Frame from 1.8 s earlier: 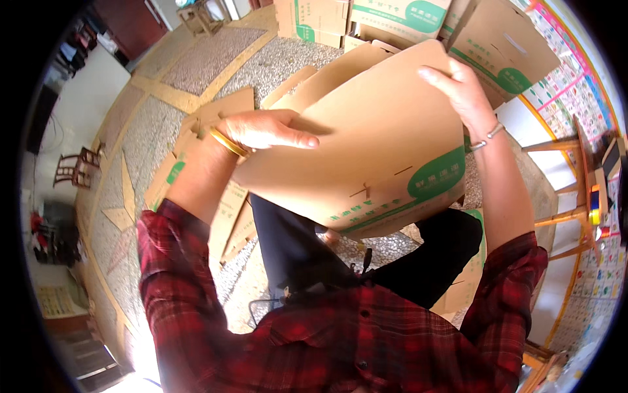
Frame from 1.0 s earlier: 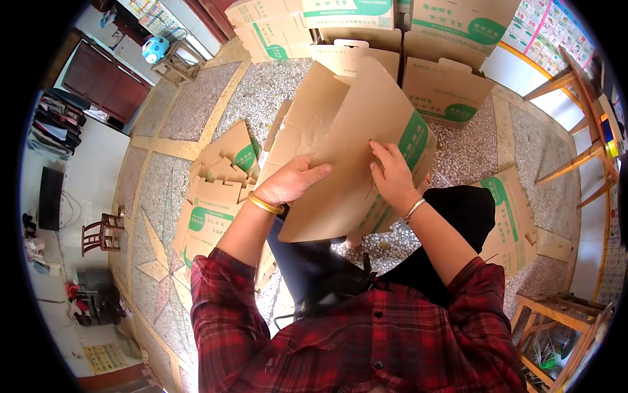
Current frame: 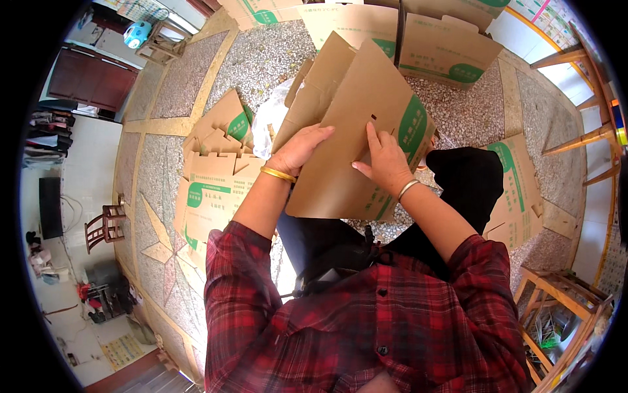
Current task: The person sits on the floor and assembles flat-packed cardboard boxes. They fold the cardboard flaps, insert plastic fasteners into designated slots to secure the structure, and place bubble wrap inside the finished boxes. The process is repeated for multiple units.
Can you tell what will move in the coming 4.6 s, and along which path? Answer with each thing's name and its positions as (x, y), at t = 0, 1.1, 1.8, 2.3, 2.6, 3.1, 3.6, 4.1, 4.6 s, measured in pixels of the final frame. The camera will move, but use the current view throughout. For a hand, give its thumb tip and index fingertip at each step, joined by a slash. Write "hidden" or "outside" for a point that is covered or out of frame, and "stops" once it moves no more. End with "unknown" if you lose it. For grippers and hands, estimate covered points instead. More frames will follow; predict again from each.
brown cardboard box with green print: (353, 133) (398, 127) (412, 134) (417, 138) (417, 137) (430, 139) (434, 142) (427, 136) (423, 135)
translucent white plastic bag: (271, 118) (271, 118) (271, 118) (278, 103) (264, 119) (295, 157) (311, 159) (241, 131) (279, 153)
left hand: (333, 128)/(347, 131) (449, 148)/(441, 132) (260, 128)/(251, 131) (269, 127)/(269, 125) (268, 156)/(268, 152) (297, 201)/(295, 194) (291, 172)/(286, 181) (219, 150)/(217, 145) (284, 203)/(286, 192)
right hand: (360, 165)/(372, 124) (462, 139)/(443, 135) (481, 122)/(472, 130) (489, 119)/(476, 124) (489, 118)/(475, 123) (504, 125)/(493, 128) (510, 130)/(500, 132) (501, 129)/(489, 131) (491, 120)/(477, 126)

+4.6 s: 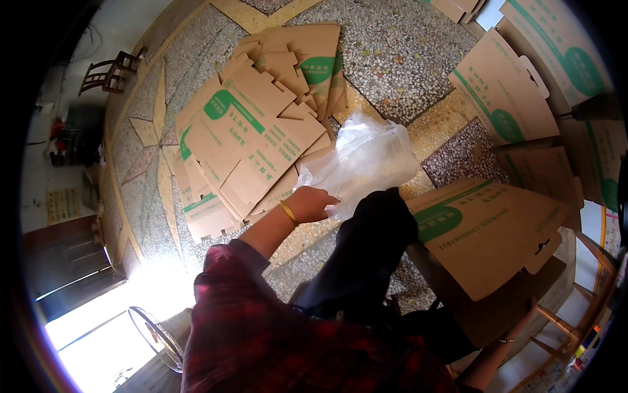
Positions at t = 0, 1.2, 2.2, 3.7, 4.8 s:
brown cardboard box with green print: (486, 251) (479, 254) (477, 257) (475, 258) (476, 250)
translucent white plastic bag: (363, 162) (365, 157) (367, 162) (367, 165) (386, 164)
left hand: (327, 213)/(335, 201) (357, 173)/(357, 171) (368, 172)/(364, 166) (363, 153)/(364, 143) (365, 122)/(371, 131)
right hand: (534, 299)/(523, 287) (536, 306)/(527, 296) (533, 310)/(527, 300) (534, 313)/(528, 301) (526, 303)/(518, 293)

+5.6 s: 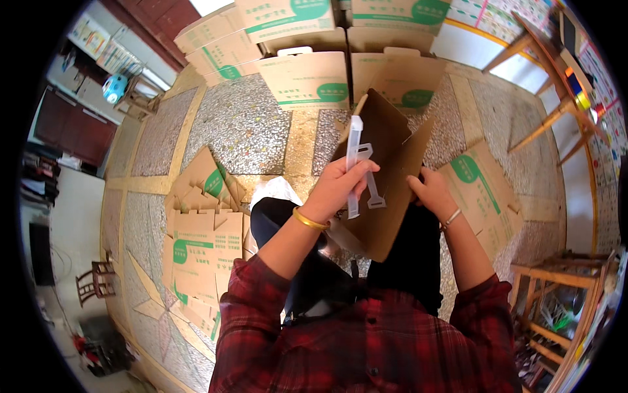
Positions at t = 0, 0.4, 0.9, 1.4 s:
brown cardboard box with green print: (385, 169) (357, 163) (347, 165) (360, 161)
white plastic handle and fastener set: (359, 169) (364, 180) (351, 174) (375, 152)
left hand: (367, 164)/(376, 172) (371, 172)/(378, 181) (354, 180)/(363, 187) (381, 154)/(387, 164)
right hand: (410, 178)/(414, 182) (384, 192)/(392, 182) (348, 231)/(373, 184) (412, 190)/(416, 177)

